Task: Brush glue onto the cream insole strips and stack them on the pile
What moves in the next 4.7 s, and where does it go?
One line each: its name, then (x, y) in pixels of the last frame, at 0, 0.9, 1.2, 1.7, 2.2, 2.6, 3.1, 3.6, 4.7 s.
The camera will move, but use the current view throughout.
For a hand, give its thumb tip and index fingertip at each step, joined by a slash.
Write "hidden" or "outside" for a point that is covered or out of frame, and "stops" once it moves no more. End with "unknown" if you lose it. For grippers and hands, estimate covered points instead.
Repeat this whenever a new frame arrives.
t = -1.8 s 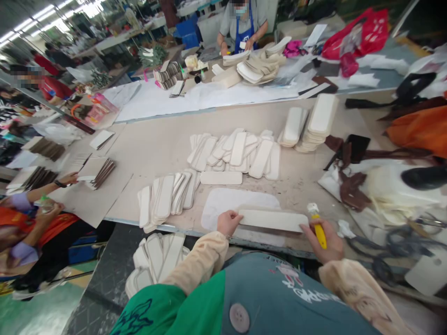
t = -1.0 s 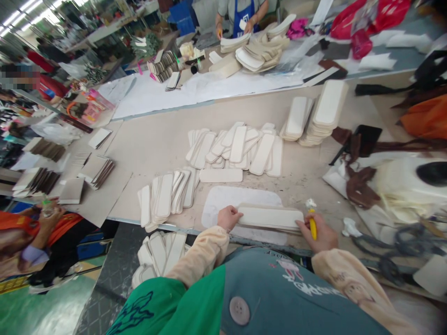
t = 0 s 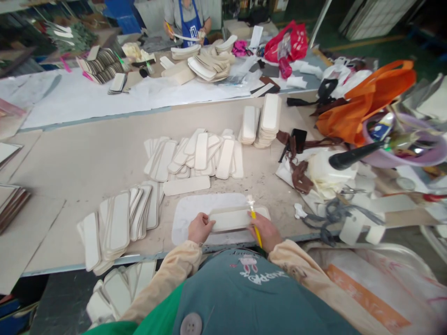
yellow-handled glue brush: (256, 225) (277, 221) (269, 215) (272, 215) (267, 214) (258, 214) (246, 209) (243, 207) (254, 212)
narrow white insert strip: (237, 219) (240, 221) (239, 219) (232, 212) (225, 212) (214, 208) (203, 202) (201, 200) (157, 156)
cream insole strip: (238, 219) (240, 223) (241, 223) (232, 215) (224, 216) (213, 211) (202, 205) (200, 201) (158, 157)
left hand: (212, 221)/(208, 220) (214, 220)/(209, 221) (225, 206)/(215, 203) (207, 184)/(200, 182) (199, 186)/(199, 180) (188, 183)/(187, 179) (188, 184)/(183, 181) (184, 183)/(181, 179) (156, 153)/(155, 149)
right hand: (251, 227)/(249, 227) (268, 224)/(270, 220) (259, 223)/(261, 214) (255, 218)/(264, 213) (248, 216)/(258, 210) (240, 215)/(250, 210) (231, 211)/(240, 206) (227, 209)/(237, 204) (244, 210)/(251, 211)

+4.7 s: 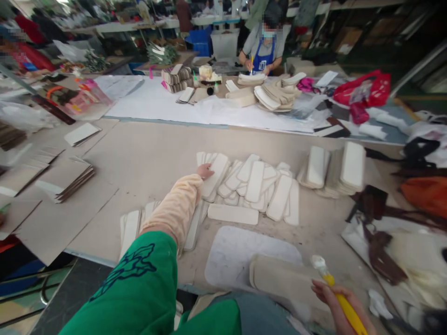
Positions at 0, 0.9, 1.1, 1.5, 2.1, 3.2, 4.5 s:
yellow-handled glue brush: (342, 300) (337, 328) (315, 315) (293, 296) (371, 325) (364, 330) (295, 302)
left hand: (215, 171)/(214, 167) (264, 296)/(264, 260) (266, 296)/(264, 260) (265, 294)/(263, 262) (265, 291)/(263, 261) (264, 290)/(262, 261) (265, 295)/(262, 262)
right hand: (329, 291)/(331, 291) (325, 317)/(313, 314) (303, 308)/(296, 300) (287, 295)/(281, 290) (355, 314)/(349, 307) (348, 320)/(340, 314) (289, 302)/(281, 293)

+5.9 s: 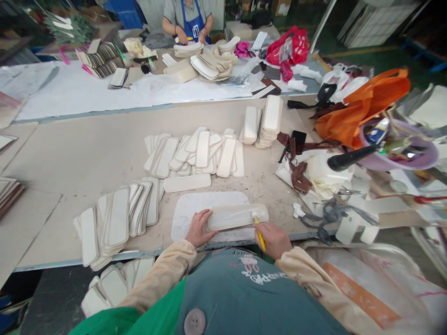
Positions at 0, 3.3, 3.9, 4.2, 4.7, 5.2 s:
yellow-handled glue brush: (259, 234) (307, 224) (299, 220) (289, 223) (273, 218) (272, 218)
narrow white insert strip: (187, 182) (188, 174) (253, 211) (248, 221) (240, 218) (237, 216)
left hand: (215, 231)/(212, 212) (183, 176)/(178, 172) (222, 221)/(213, 224) (217, 226)/(214, 231) (211, 221)/(209, 227) (211, 221)/(209, 227)
right hand: (258, 232)/(253, 228) (300, 222)/(297, 215) (280, 216)/(288, 211) (274, 222)/(282, 219) (264, 219)/(269, 219) (264, 216)/(267, 219)

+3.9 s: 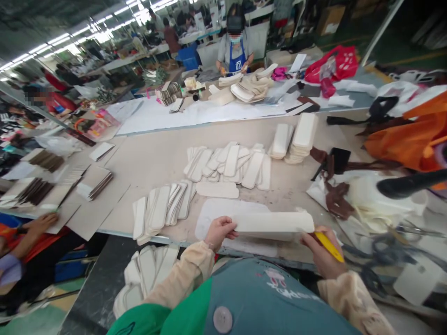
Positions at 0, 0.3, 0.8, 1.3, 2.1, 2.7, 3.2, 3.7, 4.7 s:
yellow-handled glue brush: (325, 242) (314, 243) (296, 236) (295, 236) (272, 234) (288, 240) (291, 231) (289, 223) (280, 213)
narrow white insert strip: (272, 221) (267, 232) (259, 228) (257, 226) (255, 226) (256, 226) (260, 226) (256, 212) (240, 198)
cream insole strip: (262, 227) (262, 227) (262, 227) (262, 227) (262, 227) (262, 227) (259, 228) (257, 213) (241, 199)
left hand: (240, 224)/(232, 225) (236, 231)/(232, 235) (231, 226)/(229, 231) (231, 226)/(228, 231) (231, 224)/(228, 219) (231, 225)/(228, 221) (241, 221)/(234, 218) (241, 179)/(239, 178) (230, 173)/(230, 174)
right hand: (303, 233)/(314, 231) (296, 238)/(307, 239) (284, 233)/(291, 236) (286, 232)/(290, 236) (268, 236)/(267, 234) (285, 246)/(283, 239) (280, 234)/(285, 226) (269, 217)/(278, 216) (263, 212)/(272, 210)

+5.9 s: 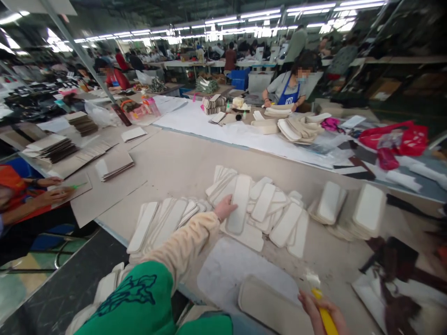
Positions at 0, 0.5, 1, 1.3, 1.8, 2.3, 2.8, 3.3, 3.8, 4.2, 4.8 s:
yellow-handled glue brush: outside outside outside (280, 328) outside outside outside outside outside (281, 334) outside
narrow white insert strip: (239, 203) (235, 198) (233, 193) stops
cream insole strip: (239, 205) (236, 199) (233, 195) stops

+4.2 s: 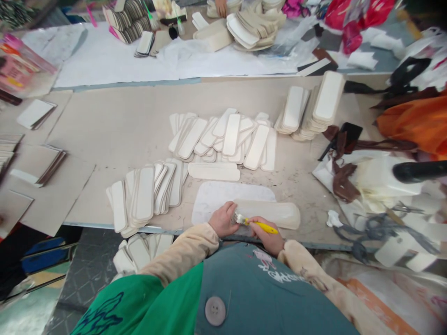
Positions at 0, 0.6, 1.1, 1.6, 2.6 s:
yellow-handled glue brush: (260, 225) (288, 225) (303, 230) (260, 223) (310, 227)
right hand: (252, 224)/(248, 225) (286, 223)/(283, 220) (293, 224)/(289, 224) (254, 222)/(250, 222) (303, 223)/(300, 220)

